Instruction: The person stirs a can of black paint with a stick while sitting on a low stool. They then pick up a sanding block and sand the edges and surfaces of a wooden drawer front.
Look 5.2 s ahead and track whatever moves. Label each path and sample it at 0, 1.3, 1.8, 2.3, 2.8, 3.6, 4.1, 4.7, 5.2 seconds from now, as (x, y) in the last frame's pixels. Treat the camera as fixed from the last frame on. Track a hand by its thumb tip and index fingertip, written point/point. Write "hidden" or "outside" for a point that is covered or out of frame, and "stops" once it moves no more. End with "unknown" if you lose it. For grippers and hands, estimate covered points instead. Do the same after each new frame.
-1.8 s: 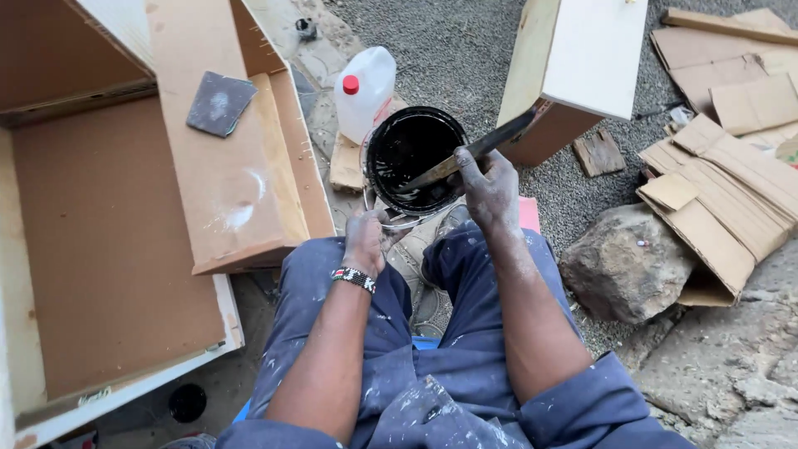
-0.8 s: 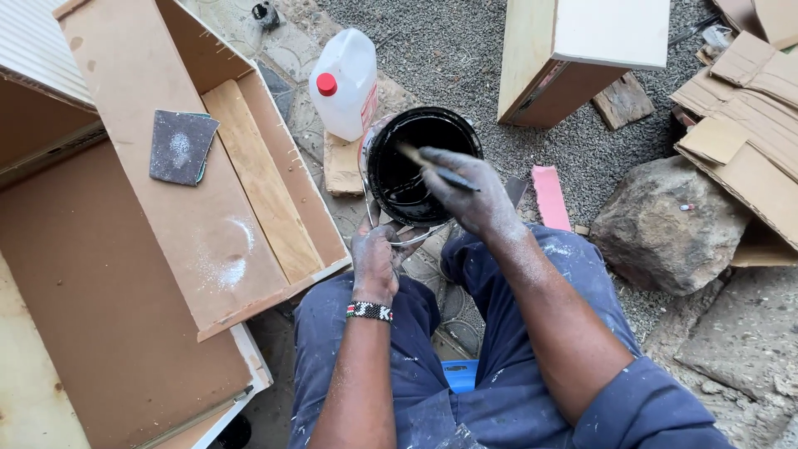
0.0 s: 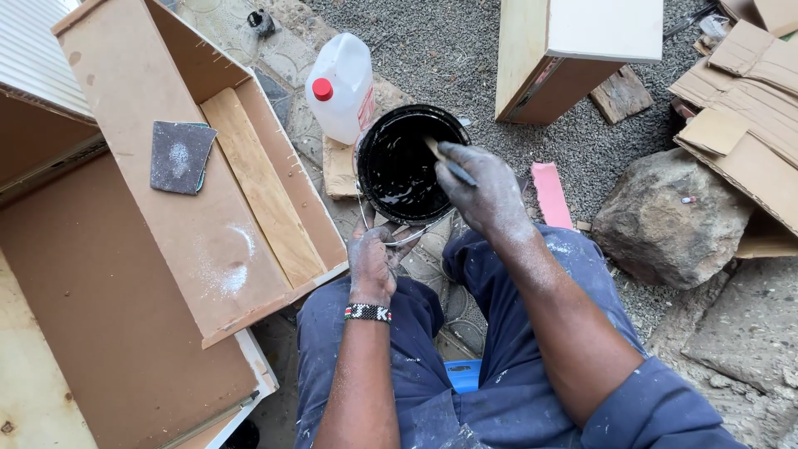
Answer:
can of black paint: (413, 165) (399, 157) (405, 162) (418, 173) (423, 176) stops
wooden stirring stick: (446, 162) (452, 160) (422, 196) (420, 185) (438, 171) (424, 192) (434, 170) (457, 176) (438, 198)
left hand: (393, 240)/(375, 198) (384, 237)/(366, 205) (387, 236)/(373, 208) (391, 242)/(377, 219) (396, 242)/(379, 213) (391, 238)/(372, 210) (392, 241)/(379, 210) (387, 243)/(372, 221) (400, 236)/(384, 221)
right hand: (439, 167)/(436, 149) (443, 160)/(441, 146) (419, 204)/(406, 190) (413, 193)/(406, 178) (428, 174)/(422, 161) (416, 196)/(406, 188) (425, 179)/(417, 164) (443, 184)/(446, 179) (428, 197)/(425, 191)

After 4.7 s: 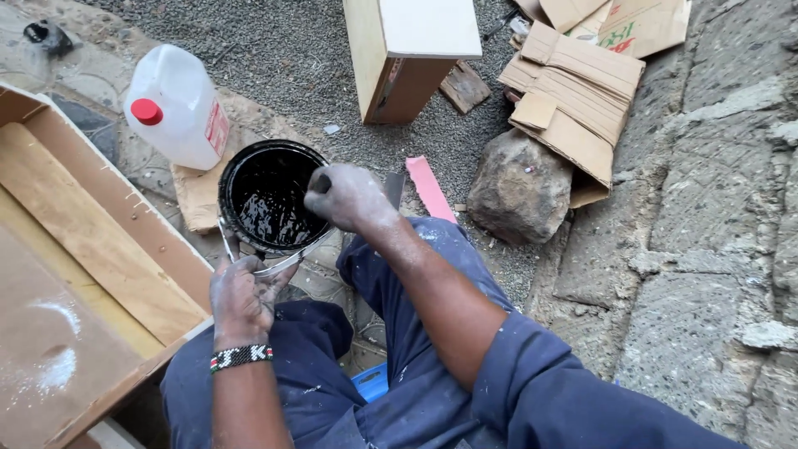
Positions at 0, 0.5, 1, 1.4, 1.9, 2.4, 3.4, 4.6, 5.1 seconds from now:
can of black paint: (277, 197) (280, 198) (288, 209) (289, 207) (281, 194) (273, 193) (267, 194) (257, 181) (253, 203)
wooden stirring stick: (318, 187) (302, 213) (292, 202) (291, 205) (309, 176) (308, 179) (273, 214) (293, 213) (315, 269)
left hand: (261, 272)/(240, 251) (270, 262)/(251, 248) (278, 264)/(250, 241) (278, 265)/(250, 238) (265, 268)/(234, 239) (261, 268)/(227, 242) (261, 264)/(228, 239) (248, 263)/(215, 230) (248, 288)/(211, 251)
right hand: (304, 198)/(309, 192) (290, 215)/(287, 208) (271, 215)/(260, 206) (277, 215)/(265, 206) (299, 186)/(292, 171) (289, 182)/(292, 167) (272, 227)/(259, 206) (303, 217)/(290, 203) (322, 279)/(310, 251)

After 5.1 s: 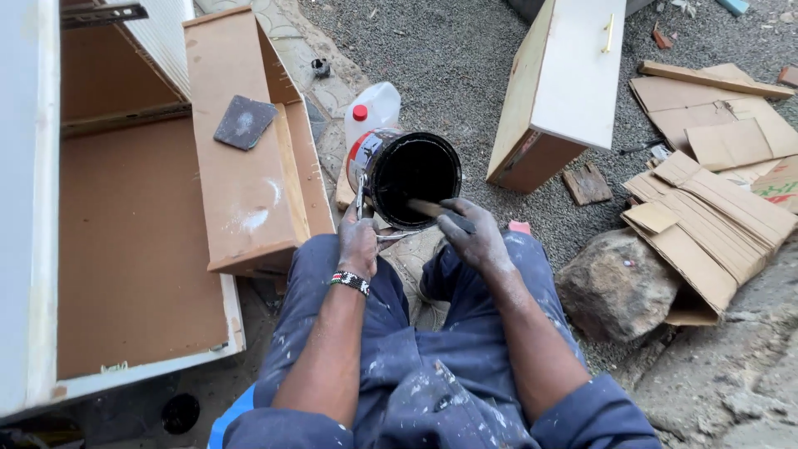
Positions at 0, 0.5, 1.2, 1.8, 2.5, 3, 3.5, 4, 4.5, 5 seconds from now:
can of black paint: (407, 176) (434, 199) (422, 190) (425, 190) (426, 192) (429, 193) (432, 203) (433, 209) (437, 204) (430, 198)
wooden stirring stick: (438, 212) (458, 206) (459, 213) (437, 226) (438, 216) (465, 206) (456, 231) (445, 225) (462, 201) (466, 223)
left hand: (376, 229)/(365, 197) (397, 256)/(382, 220) (397, 247)/(374, 211) (399, 247)/(380, 210) (397, 246)/(377, 211) (398, 244)/(382, 211) (399, 248)/(381, 216) (398, 247)/(383, 220) (398, 247)/(385, 218) (394, 248)/(379, 212)
right hand: (440, 218)/(439, 201) (455, 213)/(455, 192) (456, 217)/(458, 196) (437, 233)/(436, 213) (438, 227)/(436, 203) (461, 210)/(464, 190) (455, 231)/(453, 220) (442, 226)/(437, 213) (457, 204)/(457, 188) (464, 226)/(462, 212)

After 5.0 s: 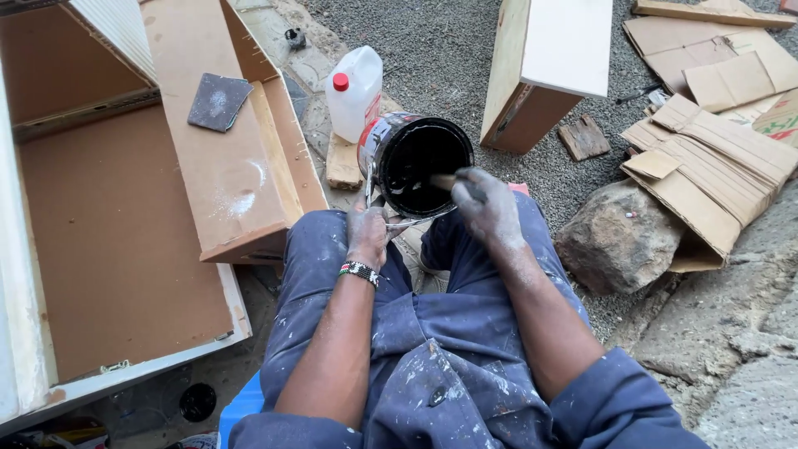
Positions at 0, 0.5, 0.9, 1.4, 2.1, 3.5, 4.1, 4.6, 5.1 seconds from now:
wooden stirring stick: (456, 186) (451, 182) (441, 184) (439, 183) (433, 200) (439, 199) (460, 181) (456, 179) (449, 189)
right hand: (455, 188)/(452, 174) (452, 186)/(451, 169) (448, 185)/(444, 172) (444, 189)/(438, 173) (436, 203)/(430, 187) (432, 198)/(430, 189) (453, 186)/(455, 173) (452, 189)/(451, 172) (440, 196)/(437, 183)

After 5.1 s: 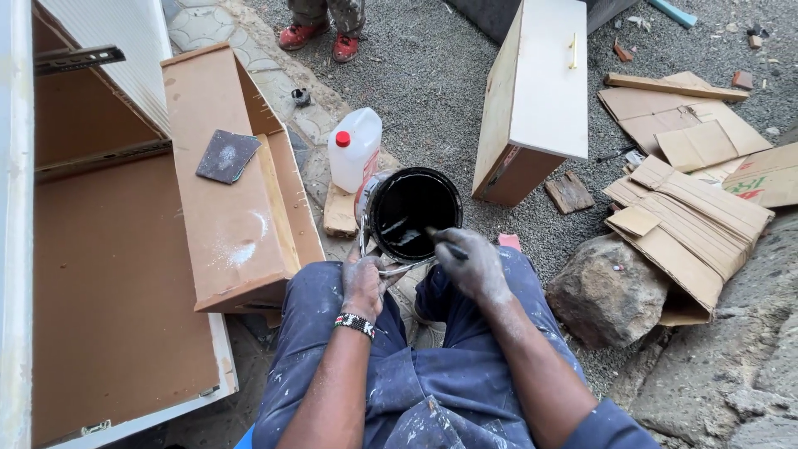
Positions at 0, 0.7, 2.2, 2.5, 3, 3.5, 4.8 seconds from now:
wooden stirring stick: (445, 242) (455, 223) (445, 223) (440, 228) (449, 216) (438, 230) (447, 229)
right hand: (437, 249)/(433, 236) (445, 226)/(445, 207) (437, 234)/(438, 210) (434, 239)/(435, 215) (441, 224)/(444, 204) (433, 239)/(434, 220) (448, 236)/(444, 223)

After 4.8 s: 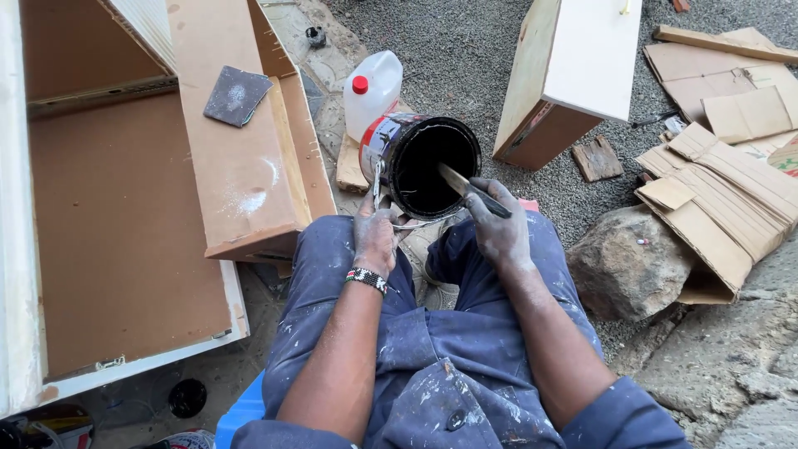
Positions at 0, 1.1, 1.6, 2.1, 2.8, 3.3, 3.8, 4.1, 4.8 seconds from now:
can of black paint: (423, 163) (423, 168) (423, 163) (424, 164) (395, 148) (425, 142) (420, 134) (425, 137) (432, 148)
wooden stirring stick: (471, 190) (460, 199) (499, 180) (505, 164) (460, 122) (498, 104) (487, 96) (471, 112) (469, 117)
left hand: (397, 221)/(383, 186) (398, 223)/(385, 189) (396, 220)/(391, 200) (400, 216)/(398, 200) (377, 176)/(373, 167) (399, 162)/(401, 164) (401, 170)/(395, 170) (412, 165)/(404, 170) (409, 175)/(402, 163)
right hand: (471, 198)/(468, 183) (465, 198)/(458, 190) (500, 179)/(498, 169) (503, 158)/(502, 151) (455, 119)/(452, 119) (495, 96)/(488, 101) (484, 86)/(484, 93) (467, 104)/(469, 108) (464, 121)/(465, 114)

